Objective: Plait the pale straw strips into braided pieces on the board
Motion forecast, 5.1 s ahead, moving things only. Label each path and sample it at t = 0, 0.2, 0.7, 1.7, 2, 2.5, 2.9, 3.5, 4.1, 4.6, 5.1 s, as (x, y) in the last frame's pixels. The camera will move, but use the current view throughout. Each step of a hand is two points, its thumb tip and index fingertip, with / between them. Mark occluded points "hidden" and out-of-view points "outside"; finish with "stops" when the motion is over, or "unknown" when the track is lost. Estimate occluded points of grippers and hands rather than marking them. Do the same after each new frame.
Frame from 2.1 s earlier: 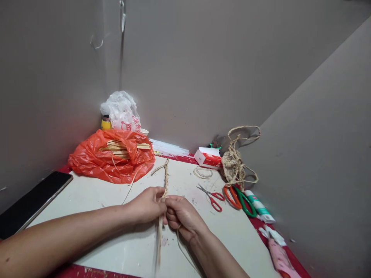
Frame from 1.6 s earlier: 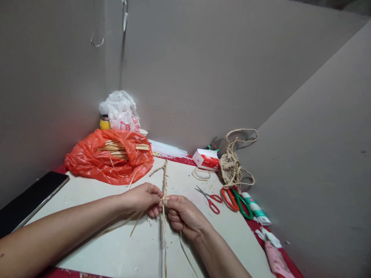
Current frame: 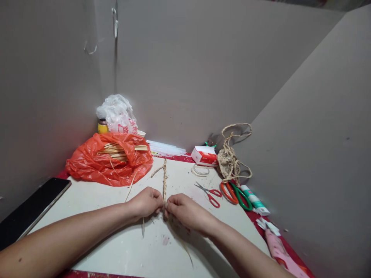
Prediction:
left hand: (164, 205)/(161, 209) (167, 203)/(163, 208) (172, 201)/(166, 204) (168, 206)/(169, 212) (170, 209)/(169, 216) (171, 225)/(175, 219) (169, 203)/(171, 207) (166, 205)/(164, 213) (170, 206)/(166, 215) (171, 209)/(168, 213) (167, 213)/(165, 217)
right hand: (168, 209)/(169, 217) (162, 214)/(161, 223) (165, 222)/(171, 237) (168, 203)/(170, 214) (167, 204)/(173, 214) (167, 208)/(171, 215) (167, 203)/(170, 212) (169, 206)/(170, 216) (165, 210)/(164, 224) (177, 204)/(185, 221) (167, 209)/(174, 221)

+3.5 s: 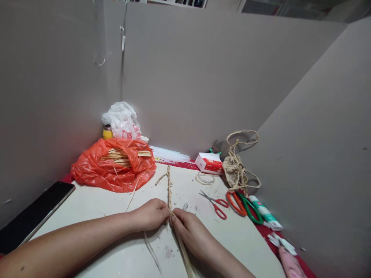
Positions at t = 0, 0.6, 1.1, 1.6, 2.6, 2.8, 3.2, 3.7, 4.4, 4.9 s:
left hand: (169, 214)/(167, 222) (173, 215)/(169, 224) (174, 218)/(171, 223) (170, 222)/(168, 227) (170, 206)/(170, 206) (174, 215)/(170, 224) (175, 214)/(169, 223) (175, 216)/(168, 224) (180, 217)/(171, 221) (169, 231)/(172, 235)
right hand: (172, 215)/(173, 226) (168, 219)/(167, 234) (181, 214)/(189, 232) (170, 218)/(178, 231) (173, 218)/(171, 221) (173, 216)/(173, 223) (176, 217)/(174, 226) (173, 226)/(171, 241) (172, 212)/(175, 229) (170, 220)/(174, 237)

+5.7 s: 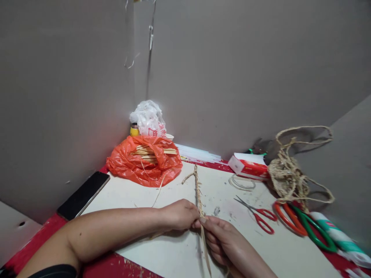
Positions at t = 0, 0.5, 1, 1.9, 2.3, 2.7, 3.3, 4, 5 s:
pale straw braid with loose strands: (199, 201) (195, 198) (198, 200) (198, 190) (197, 192) (194, 182) (190, 180) (202, 174) (190, 179)
left hand: (197, 217)/(199, 225) (204, 225)/(202, 227) (201, 220)/(202, 225) (201, 219)/(202, 216) (200, 212)/(204, 212) (195, 200)/(196, 199) (191, 197)/(192, 197) (191, 193)/(190, 194) (175, 174)/(175, 173)

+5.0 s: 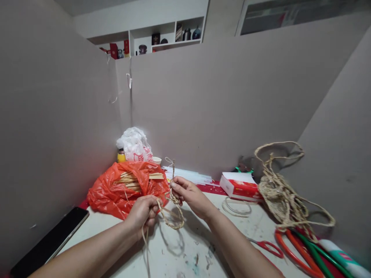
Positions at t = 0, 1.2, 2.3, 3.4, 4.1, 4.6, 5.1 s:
pale straw braid with loose strands: (173, 210) (166, 213) (172, 217) (184, 213) (167, 202) (168, 202) (167, 198)
left hand: (159, 204)/(159, 204) (166, 202)/(164, 207) (170, 204)/(166, 206) (162, 198)/(156, 203) (167, 203)/(164, 210) (168, 208)/(166, 212) (167, 201)/(164, 203)

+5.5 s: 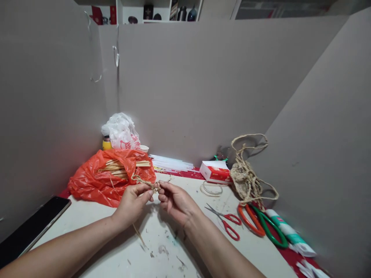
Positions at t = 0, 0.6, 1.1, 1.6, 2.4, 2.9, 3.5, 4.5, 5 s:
pale straw braid with loose strands: (155, 187) (151, 191) (153, 192) (155, 192) (162, 193) (176, 183) (196, 189) (174, 188) (171, 186)
left hand: (154, 192)/(156, 197) (152, 196)/(155, 204) (153, 203)/(156, 210) (155, 201)/(162, 196) (158, 196)/(157, 188) (171, 191)/(170, 192) (195, 195)/(193, 193) (170, 176)/(170, 179) unknown
right hand: (159, 183)/(160, 188) (153, 193)/(150, 191) (157, 199)/(153, 199) (161, 200)/(163, 201) (171, 187)/(171, 189) (180, 174)/(185, 175) (195, 171)/(193, 169) (172, 175)/(172, 174) (170, 174)/(168, 174)

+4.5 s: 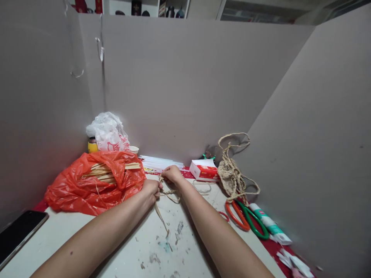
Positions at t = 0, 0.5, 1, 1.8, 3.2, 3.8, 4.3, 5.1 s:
pale straw braid with loose strands: (165, 190) (162, 188) (161, 185) (160, 182) (166, 183) stops
right hand: (162, 176)/(163, 176) (161, 176)/(159, 176) (164, 182)/(164, 182) (162, 183)/(161, 186) (165, 186)/(169, 189) (168, 187)/(170, 191) unknown

